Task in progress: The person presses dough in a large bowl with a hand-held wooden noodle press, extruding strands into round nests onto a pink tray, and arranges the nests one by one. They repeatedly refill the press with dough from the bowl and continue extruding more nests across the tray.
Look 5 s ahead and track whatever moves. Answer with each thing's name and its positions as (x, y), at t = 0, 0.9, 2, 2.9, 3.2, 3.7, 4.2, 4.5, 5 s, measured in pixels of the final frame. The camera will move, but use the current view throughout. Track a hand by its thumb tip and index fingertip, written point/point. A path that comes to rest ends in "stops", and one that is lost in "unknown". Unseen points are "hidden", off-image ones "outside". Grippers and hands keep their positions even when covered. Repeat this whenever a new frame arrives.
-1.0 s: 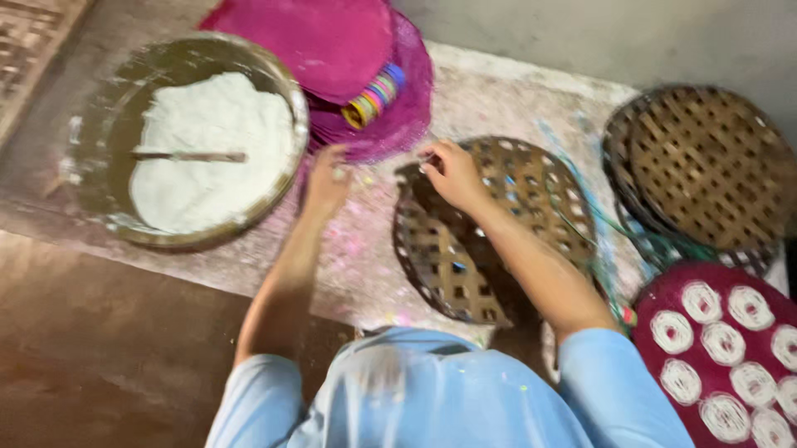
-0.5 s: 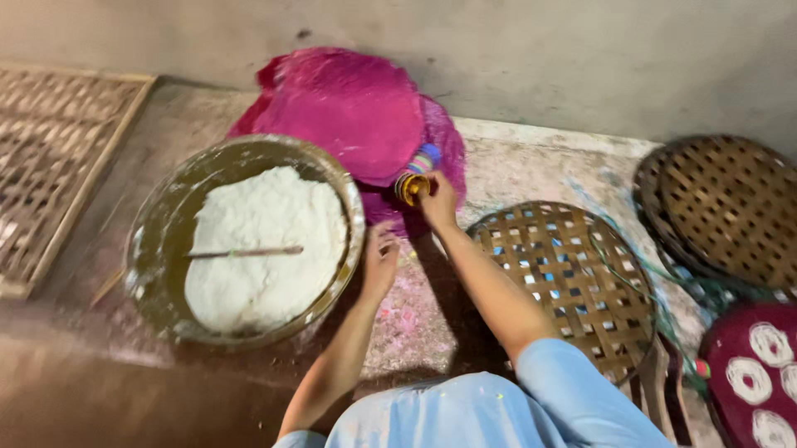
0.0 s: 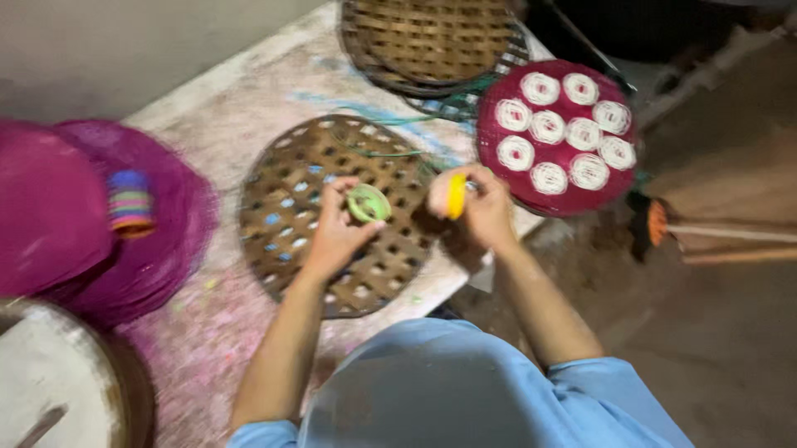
small green cup: (367, 203) (509, 72) stops
small yellow cup: (456, 195) (591, 203) (639, 128) stops
small translucent pink cup: (440, 197) (527, 191) stops
round woven bamboo tray: (336, 214) (336, 214) (336, 214) (338, 212) (336, 212) (291, 210) (297, 229) stops
wooden noodle press: (466, 211) (466, 211) (466, 211) (452, 200) (476, 228) (439, 233) (441, 134) (378, 156) (408, 150)
round pink plastic sheet: (37, 212) (37, 212) (37, 212) (37, 212) (37, 212) (37, 212) (37, 212) (37, 212) outside
green string: (392, 137) (392, 137) (428, 126) (445, 233) stops
left hand: (382, 227)/(357, 183) (510, 92)/(505, 52) (379, 166)/(368, 147) (296, 294)/(276, 282) (288, 287)/(272, 272) (244, 301)/(226, 284) (241, 303)/(194, 304) (81, 210)/(42, 191) outside
right hand: (460, 189)/(453, 177) (599, 195)/(596, 184) (515, 86)/(527, 54) (468, 242)/(474, 198) (510, 271)/(511, 238) (464, 262)/(466, 221) (467, 214)/(448, 174) (432, 248)/(402, 206) (436, 234)/(418, 183)

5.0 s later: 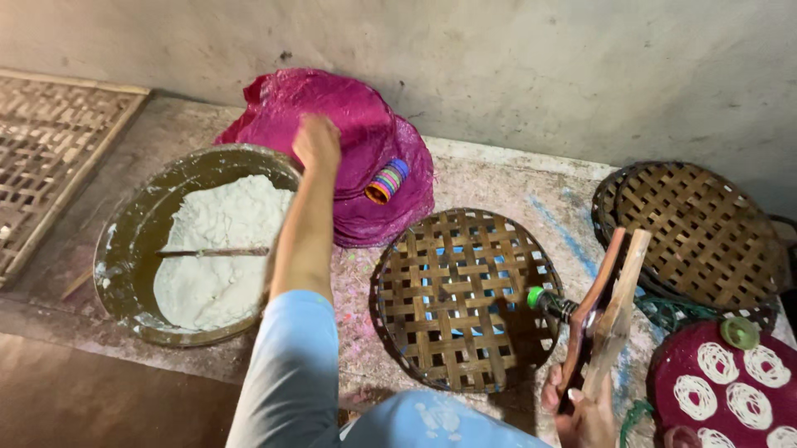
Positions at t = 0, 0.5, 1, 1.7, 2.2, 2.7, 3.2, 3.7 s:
wooden noodle press: (603, 317) (626, 318) (656, 335) (513, 280) (161, 406) (146, 311) (118, 261) (115, 266)
round pink plastic sheet: (326, 118) (397, 203) (464, 283) (449, 298) (429, 277) stops
left hand: (331, 116)/(335, 125) (402, 53)/(389, 58) (492, 351)/(506, 338) (429, 303)/(417, 240) (194, 391)/(207, 372) (125, 331)/(156, 321) (150, 264)/(132, 251) (147, 266)/(110, 251)
right hand: (570, 399)/(585, 346) (590, 398)/(606, 351) (619, 416)/(636, 363) (508, 354)/(510, 321) (229, 356)/(252, 362) (290, 258)/(272, 249) (248, 259)/(239, 248) (235, 240)/(234, 239)

